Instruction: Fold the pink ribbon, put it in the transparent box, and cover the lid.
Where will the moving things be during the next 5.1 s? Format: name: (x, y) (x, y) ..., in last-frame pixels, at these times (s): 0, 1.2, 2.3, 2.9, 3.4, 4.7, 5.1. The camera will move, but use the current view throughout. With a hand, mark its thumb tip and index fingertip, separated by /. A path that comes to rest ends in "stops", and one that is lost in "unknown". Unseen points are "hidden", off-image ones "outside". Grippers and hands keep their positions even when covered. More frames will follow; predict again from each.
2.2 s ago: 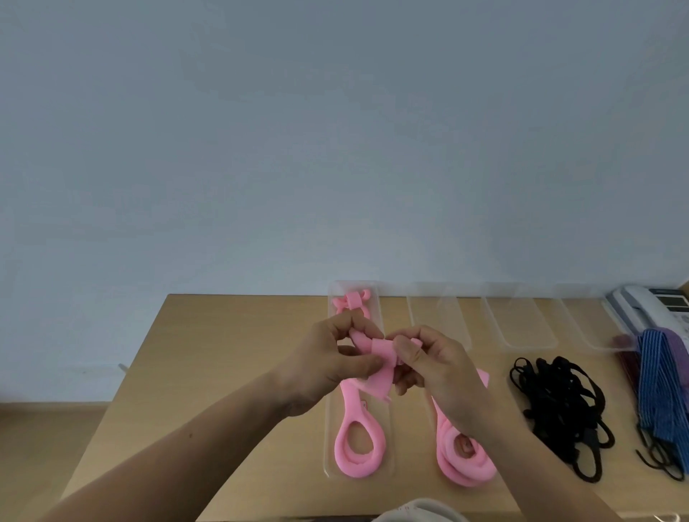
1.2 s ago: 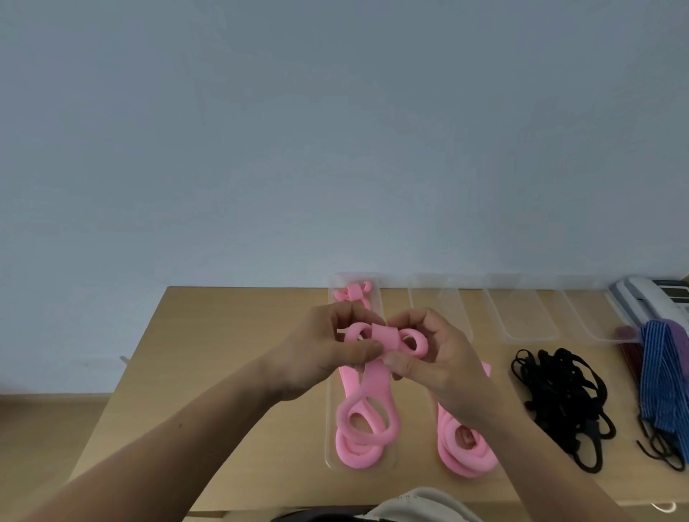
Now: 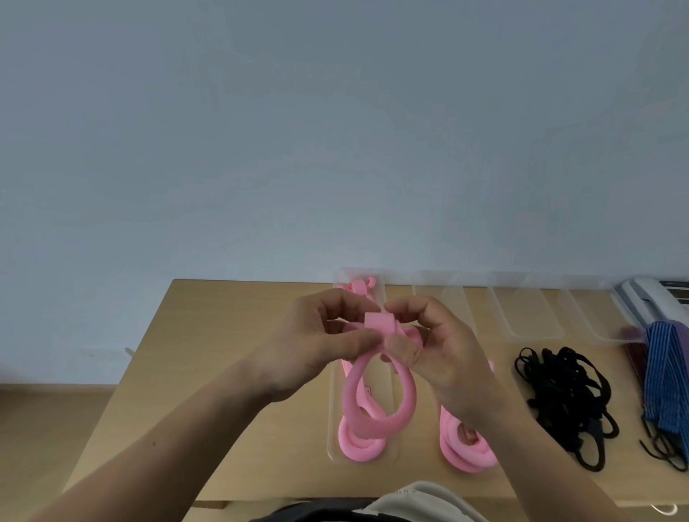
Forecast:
pink ribbon band with ring ends: (380, 350) (376, 342) (394, 330) (362, 334) (348, 335) (357, 304) (359, 303)
left hand: (375, 339)/(377, 320) (370, 352)/(369, 323) (373, 322)/(368, 317) (348, 325)/(355, 323) (340, 333)/(343, 324) (347, 327)/(349, 315) (342, 321)/(345, 319)
right hand: (379, 338)/(384, 311) (381, 348)/(383, 321) (394, 320)/(397, 321) (365, 344)/(370, 311) (340, 352)/(350, 317) (363, 326)/(359, 303) (375, 319)/(371, 306)

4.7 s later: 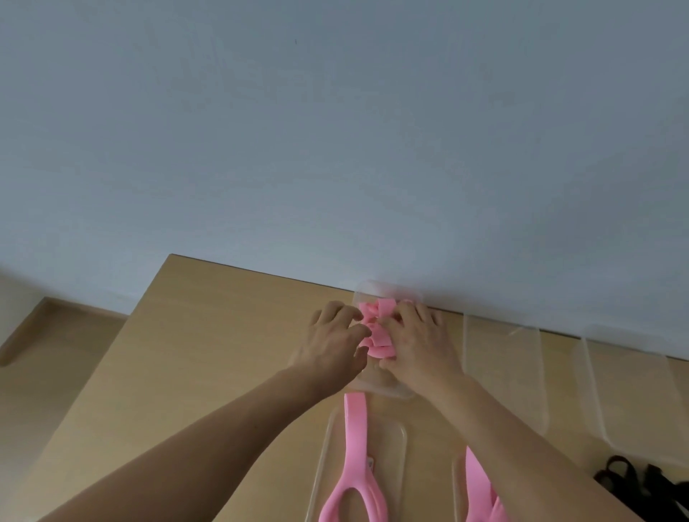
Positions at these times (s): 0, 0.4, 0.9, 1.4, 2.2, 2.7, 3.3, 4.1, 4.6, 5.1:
pink ribbon band with ring ends: (355, 471) (355, 471) (355, 471) (362, 469) (364, 489) (374, 504) (384, 503) (382, 505) (383, 496) (381, 506)
left hand: (359, 369)/(365, 352) (354, 360)/(359, 352) (351, 393)/(365, 368) (328, 503)/(346, 481) (344, 520)/(372, 472) (368, 479)/(390, 479) (384, 499)/(387, 488) outside/(381, 511) (381, 521)/(376, 493) outside/(373, 506)
right hand: (382, 366)/(384, 332) (400, 364)/(398, 342) (386, 407)/(388, 393) (362, 521)/outside (396, 494)/(401, 500) (445, 521)/outside (408, 521)/(403, 476) outside outside outside

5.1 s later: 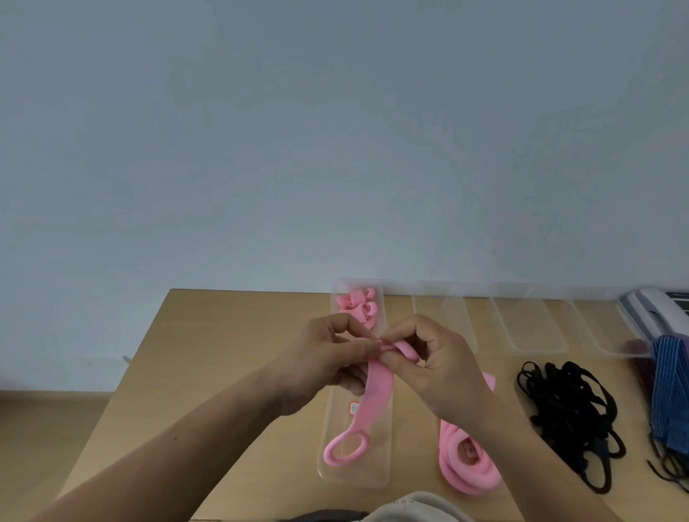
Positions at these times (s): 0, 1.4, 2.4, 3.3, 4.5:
pink ribbon band with ring ends: (377, 382) (378, 375) (380, 368) (379, 360) (379, 362)
left hand: (382, 347)/(371, 350) (382, 355)/(372, 337) (381, 353)/(379, 338) (380, 348)/(372, 341) (375, 352)/(373, 335)
right hand: (380, 352)/(380, 338) (384, 361)/(385, 330) (380, 361)/(384, 331) (380, 366)/(387, 333) (374, 361)/(384, 326)

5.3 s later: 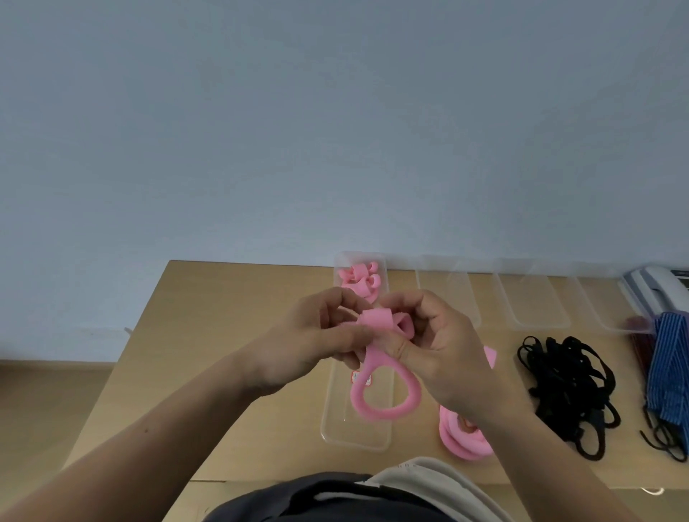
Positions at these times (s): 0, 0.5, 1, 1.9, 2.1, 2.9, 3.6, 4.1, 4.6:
pink ribbon band with ring ends: (381, 347) (374, 339) (377, 345) (375, 336) (374, 339) (374, 325) (382, 320) (362, 324) (326, 324)
left hand: (374, 334)/(371, 317) (383, 339)/(372, 309) (365, 330)/(370, 337) (368, 334)/(369, 323) (369, 323)/(371, 324) (383, 339)/(374, 311) (367, 323)/(366, 305) (350, 324)/(344, 318) (326, 318)/(334, 302)
right hand: (375, 339)/(380, 306) (383, 316)/(379, 315) (365, 338)/(377, 314) (367, 345)/(376, 313) (372, 346)/(379, 318) (382, 313)/(376, 307) (398, 299)/(392, 306) (372, 299)/(370, 309) (334, 312)/(338, 303)

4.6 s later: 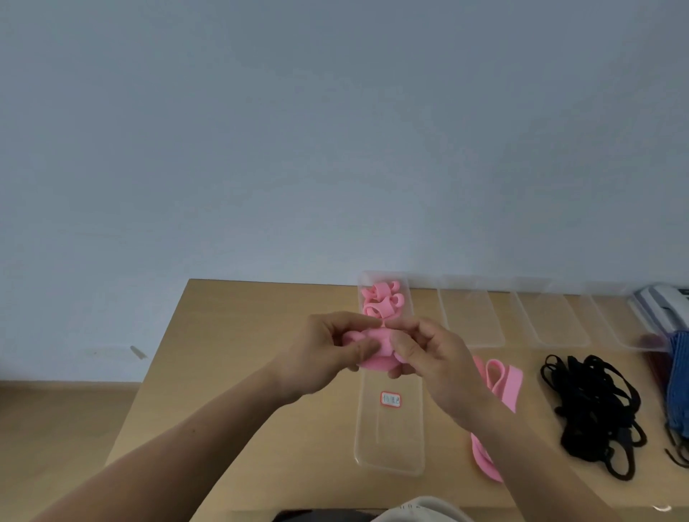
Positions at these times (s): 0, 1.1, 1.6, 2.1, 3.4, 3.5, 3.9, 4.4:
pink ribbon band with ring ends: (377, 349) (397, 320) (383, 329) (387, 325) stops
transparent lid with red-edged label: (390, 421) (390, 421) (390, 421) (390, 421) (390, 421) (390, 421) (387, 412) (391, 357)
left hand: (377, 342)/(381, 326) (385, 318)/(381, 307) (380, 337)/(374, 332) (380, 336)/(373, 334) (362, 390)/(370, 375) (360, 394)/(368, 378) (355, 396)/(355, 373) (360, 338)/(357, 321)
right hand: (387, 337)/(386, 327) (401, 326)/(401, 315) (386, 336)/(384, 320) (393, 321)/(399, 323) (392, 399)/(419, 398) (379, 408)/(420, 403) (378, 406)/(420, 397) (403, 342)/(415, 341)

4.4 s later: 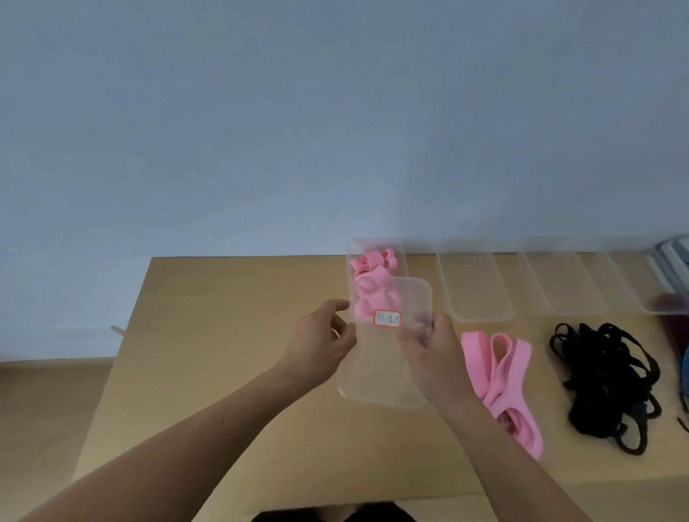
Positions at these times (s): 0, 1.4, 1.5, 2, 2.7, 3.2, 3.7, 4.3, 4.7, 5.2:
transparent lid with red-edged label: (385, 341) (379, 288) (381, 287) (380, 288) (381, 285) (382, 285) (383, 282) (383, 285) (382, 287) (383, 280)
left hand: (349, 323)/(345, 302) (357, 274)/(344, 249) (383, 271)/(365, 237) (400, 285)/(371, 250) (398, 283)/(374, 247) (398, 284)/(375, 248) (397, 282)/(375, 248) (407, 294)/(379, 251) (405, 297)/(379, 255) (394, 281)/(375, 251)
right hand: (399, 327)/(412, 324) (407, 272)/(410, 278) (407, 270)/(410, 277) (407, 245)/(406, 259) (403, 257)/(401, 267) (406, 301)/(406, 305) (407, 320)/(410, 321) (395, 243)/(393, 262) (395, 247)/(391, 252) (405, 288)/(405, 298)

